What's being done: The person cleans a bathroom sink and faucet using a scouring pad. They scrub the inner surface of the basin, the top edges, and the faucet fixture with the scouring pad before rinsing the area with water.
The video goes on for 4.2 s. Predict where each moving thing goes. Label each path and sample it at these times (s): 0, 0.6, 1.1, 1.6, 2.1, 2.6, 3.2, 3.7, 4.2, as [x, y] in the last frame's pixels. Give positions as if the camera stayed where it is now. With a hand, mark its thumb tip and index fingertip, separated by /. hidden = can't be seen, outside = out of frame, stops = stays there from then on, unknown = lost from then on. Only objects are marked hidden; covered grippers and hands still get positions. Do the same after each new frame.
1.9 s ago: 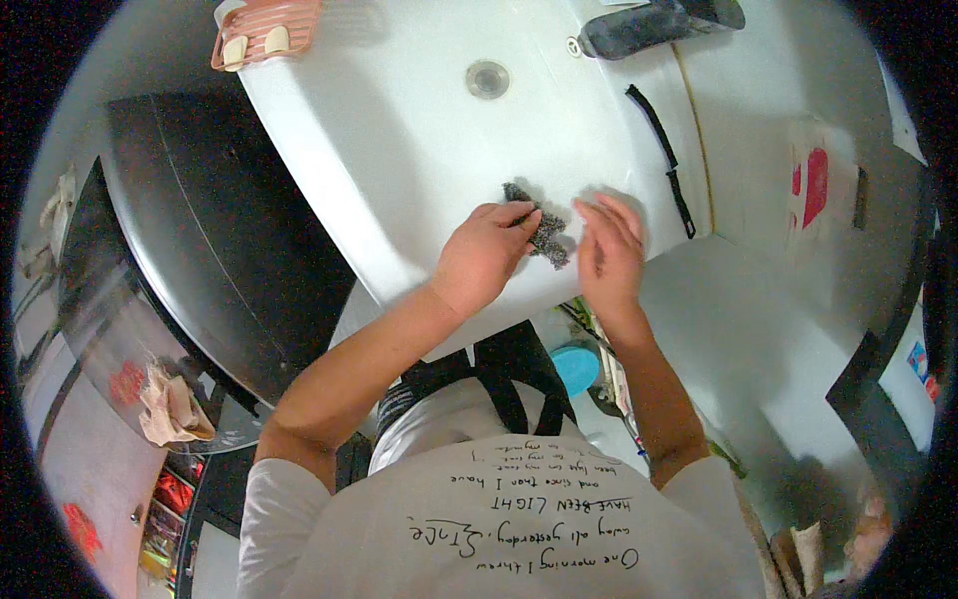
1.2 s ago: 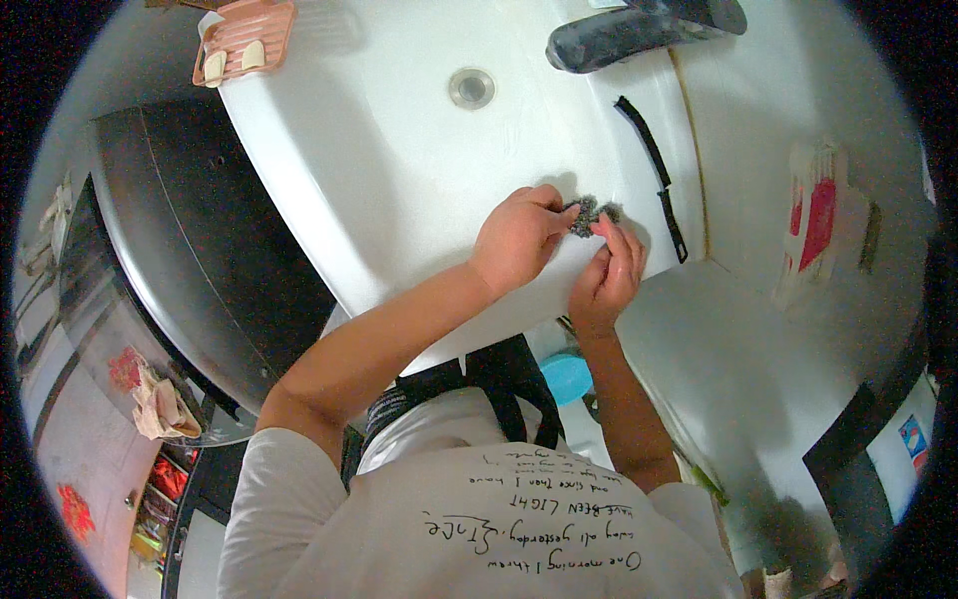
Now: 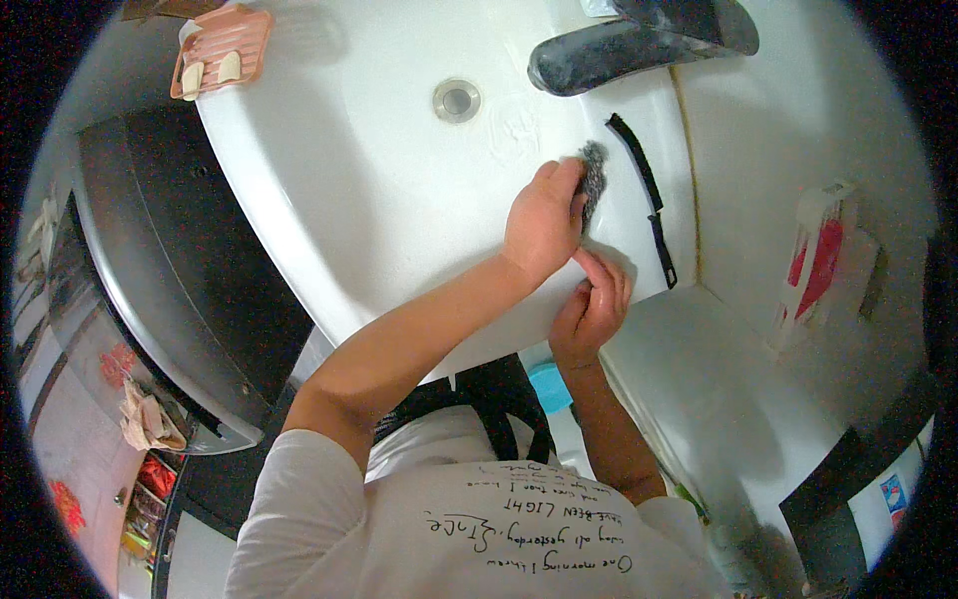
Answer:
steel wool scouring pad: [590, 180] [597, 114] [622, 175] [533, 101] [553, 93] [548, 79] [568, 107] [576, 146] [570, 187]
left hand: [580, 194]/[576, 166] [568, 138]/[583, 103] [593, 196]/[608, 164] [539, 149]/[538, 110] [564, 151]/[541, 101] [554, 138]/[544, 93] [572, 167]/[563, 121] [563, 189]/[567, 152] [549, 220]/[547, 216]
right hand: [583, 286]/[582, 251] [649, 244]/[647, 211] [648, 241]/[649, 212] [621, 253]/[611, 224] [619, 252]/[611, 223] [619, 252]/[611, 227] [622, 253]/[612, 232] stops

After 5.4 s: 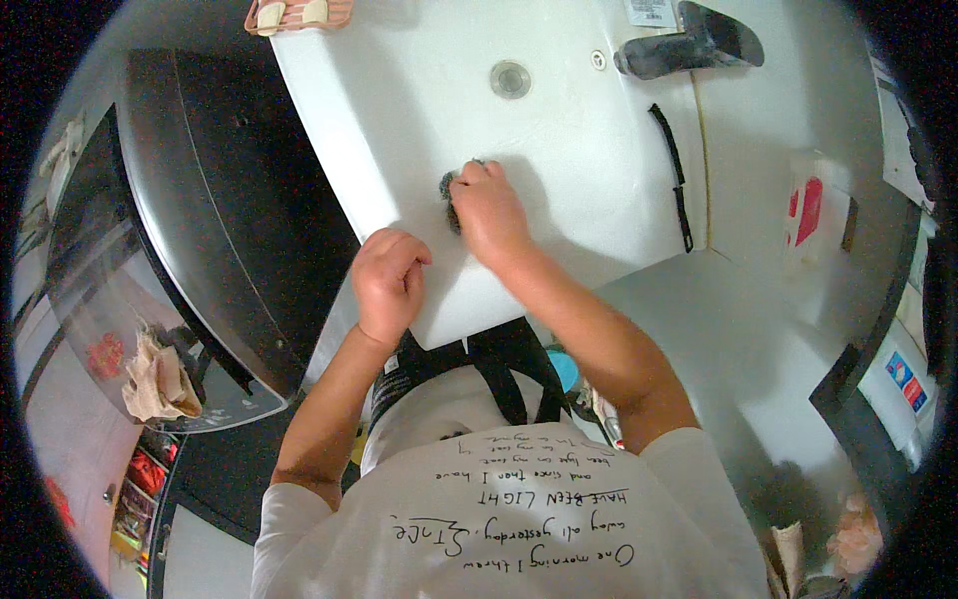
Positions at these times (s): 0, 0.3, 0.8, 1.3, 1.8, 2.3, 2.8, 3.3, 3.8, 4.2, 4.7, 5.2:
steel wool scouring pad: [454, 195] [549, 169] [533, 194] [446, 195] [451, 218] [438, 177] [465, 203] [463, 202] [460, 201] [453, 206] [456, 205] [469, 203]
pink soap dish with soap pieces: [299, 12] [299, 12] [299, 12] [299, 12] [299, 12] [299, 12] outside [350, 7] [161, 107] [100, 231] [94, 256] [94, 256]
left hand: [413, 261]/[421, 261] [414, 270]/[422, 269] [411, 278]/[417, 276] [405, 271]/[414, 271] [408, 264]/[419, 265] [396, 181]/[409, 159] [292, 5]/[256, 20] [304, 24]/[286, 28] [118, 173]/[122, 165] [85, 282]/[91, 281] [202, 10]/[205, 18] outside
right hand: [475, 198]/[476, 196] [549, 173]/[545, 165] [532, 194]/[533, 195] [452, 185]/[450, 184] [459, 246]/[465, 231] [446, 210]/[445, 184] [479, 234]/[468, 210] unknown

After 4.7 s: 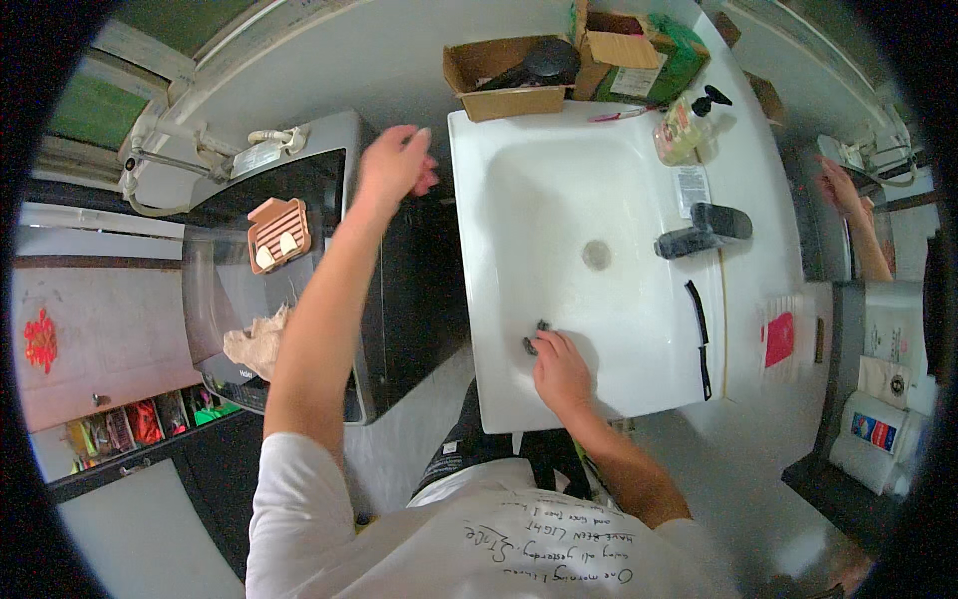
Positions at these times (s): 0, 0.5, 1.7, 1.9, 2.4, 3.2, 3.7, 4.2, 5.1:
steel wool scouring pad: [536, 337] [545, 338] [535, 325] [549, 258] [458, 176] [483, 136] [458, 121] [472, 123] [611, 147]
brown cardboard box with shower head: [509, 78] [514, 78] [196, 231] stops
left hand: [418, 131]/[412, 135] [468, 81]/[473, 91] [180, 279]/[191, 264] [176, 283]/[195, 273] [466, 260]/[473, 235] [491, 226]/[492, 210] [509, 233]/[509, 226] [507, 233]/[511, 220] [585, 127]/[589, 114]
right hand: [540, 358]/[535, 343] [546, 360]/[547, 342] [545, 342]/[541, 324] [551, 277]/[550, 258] [472, 197]/[460, 179] [500, 157]/[488, 139] [473, 135]/[463, 120] [483, 140]/[476, 125] [613, 160]/[615, 155]

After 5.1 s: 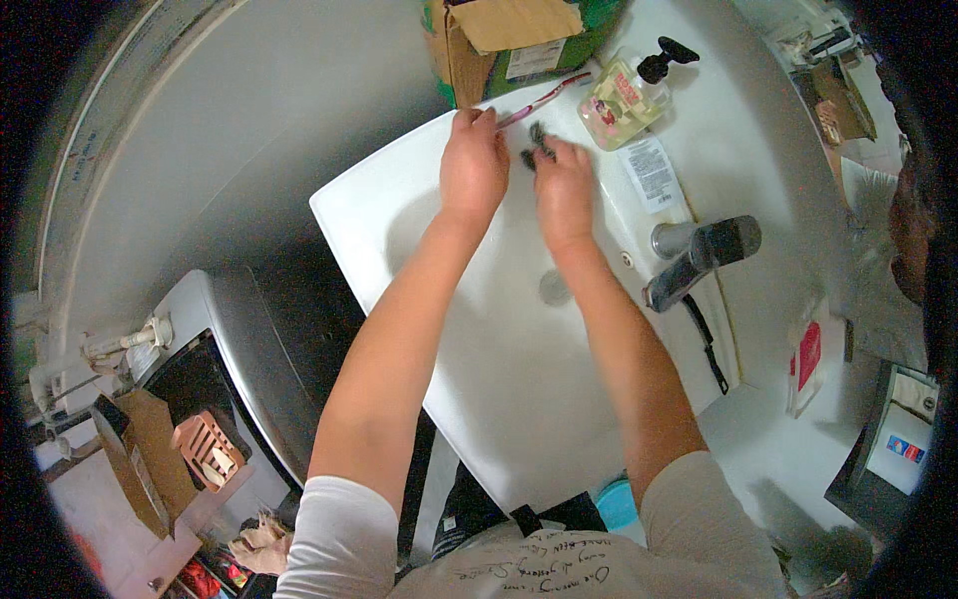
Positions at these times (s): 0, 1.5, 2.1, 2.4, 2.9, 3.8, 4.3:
steel wool scouring pad: [536, 147] [390, 175] [354, 196] [527, 116] [489, 122] [517, 227] [488, 205]
pink toothbrush: [539, 102] [343, 214] [335, 217] [385, 196] [380, 165] [379, 200] [379, 200]
left hand: [496, 137]/[495, 117] [381, 266]/[369, 260] [384, 264]/[372, 257] [392, 262]/[385, 251] [351, 217]/[346, 207] [515, 229]/[499, 206] [486, 215]/[478, 196]
right hand: [544, 163]/[543, 155] [419, 178]/[418, 157] [384, 206]/[378, 180] [524, 137]/[524, 116] [495, 146]/[496, 127] [541, 245]/[553, 204] [580, 111]/[620, 107]

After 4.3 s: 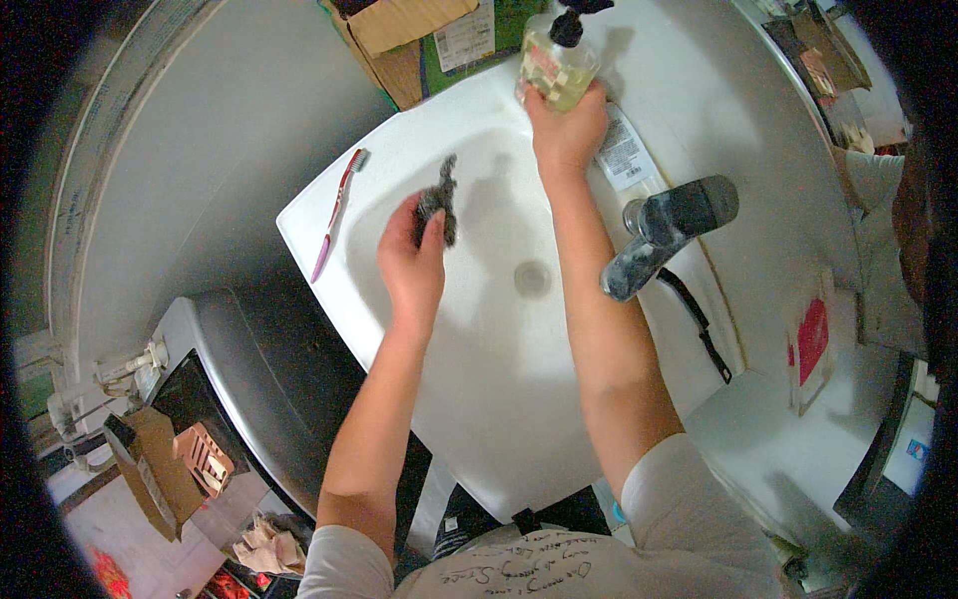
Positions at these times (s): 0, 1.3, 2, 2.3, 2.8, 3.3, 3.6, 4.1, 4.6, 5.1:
steel wool scouring pad: [440, 204] [572, 141] [510, 250] [502, 248] [488, 245] [516, 194] [520, 191] [525, 187] [463, 340] [455, 326]
pump bottle of yellow soap: [558, 63] [557, 325] [561, 314] [554, 318] [553, 311] [546, 316] [545, 317] [540, 318] [489, 267] [382, 119]
small flat printed sachet: [624, 151] [624, 151] [624, 151] [546, 100] [569, 116] [568, 118] [572, 120] [566, 122] [511, 203] [458, 284]
left hand: [438, 213]/[430, 195] [559, 124]/[552, 118] [503, 205]/[505, 190] [569, 135]/[583, 117] [498, 183]/[507, 162] [553, 139]/[548, 127] [552, 137]/[550, 125] [543, 137]/[546, 124] [438, 289]/[398, 267] [426, 303]/[427, 302]
right hand: [524, 92]/[569, 79] [537, 353]/[559, 311] [541, 337]/[564, 307] [537, 340]/[561, 307] [540, 331]/[563, 299] [534, 335]/[556, 299] [534, 335]/[555, 299] [529, 338]/[550, 298] [475, 285]/[501, 248] [378, 148]/[415, 97]

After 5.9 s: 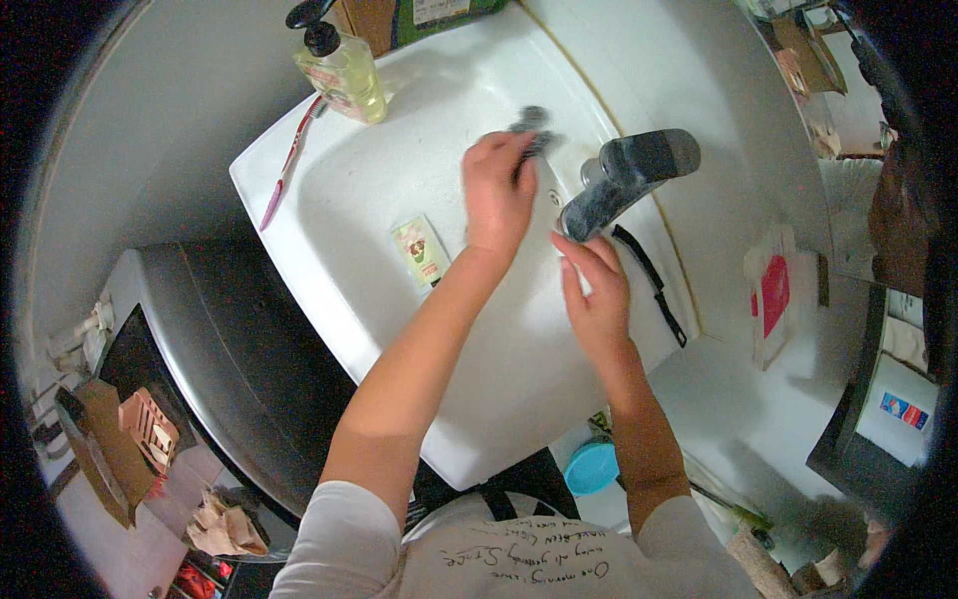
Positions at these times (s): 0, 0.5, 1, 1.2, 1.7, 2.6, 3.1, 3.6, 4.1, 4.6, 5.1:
steel wool scouring pad: [530, 135] [543, 87] [567, 87] [510, 27] [568, 79] [591, 117] [542, 38] [534, 27] [529, 27] [570, 62] [607, 108]
left hand: [532, 167]/[534, 143] [533, 121]/[547, 95] [560, 126]/[569, 97] [532, 64]/[526, 36] [557, 113]/[568, 88] [574, 153]/[589, 119] [543, 78]/[542, 46] [546, 65]/[543, 31] [539, 58]/[541, 38] [558, 81]/[567, 70] [597, 113]/[597, 110]
right hand: [564, 262]/[558, 231] [623, 213]/[625, 202] [621, 239]/[624, 216] [617, 271]/[624, 234] [616, 196]/[620, 168] [615, 263]/[624, 273] [613, 245]/[616, 239] [616, 252]/[615, 241] [611, 248]/[613, 230] [615, 249]/[614, 236] [616, 250]/[618, 238]

